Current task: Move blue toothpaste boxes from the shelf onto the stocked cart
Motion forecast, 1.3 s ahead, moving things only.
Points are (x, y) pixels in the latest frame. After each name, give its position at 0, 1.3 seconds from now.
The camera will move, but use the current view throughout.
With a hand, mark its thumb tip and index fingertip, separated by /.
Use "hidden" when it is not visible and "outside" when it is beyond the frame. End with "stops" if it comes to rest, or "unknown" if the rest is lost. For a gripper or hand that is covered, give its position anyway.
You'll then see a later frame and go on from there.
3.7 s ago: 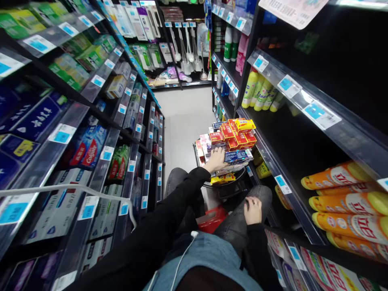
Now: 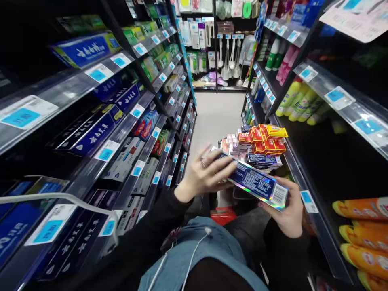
dark blue toothpaste box: (250, 179) (262, 203)
left hand: (230, 186)/(236, 168) (219, 203)/(224, 174)
right hand: (261, 202)/(277, 181) (288, 228)/(305, 209)

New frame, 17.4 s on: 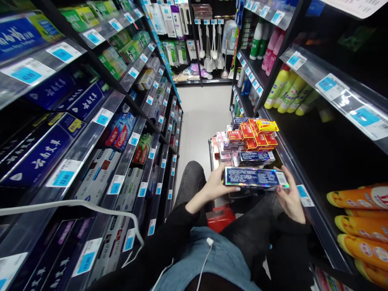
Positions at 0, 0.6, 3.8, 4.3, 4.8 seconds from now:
dark blue toothpaste box: (256, 178) (262, 150) (259, 162) stops
dark blue toothpaste box: hidden hidden outside (244, 201) (253, 205)
left hand: (240, 189)/(233, 171) (253, 159)/(245, 150) outside (218, 210)/(231, 198) (204, 190)/(219, 184)
right hand: (277, 187)/(283, 168) (261, 203)/(261, 200) unknown

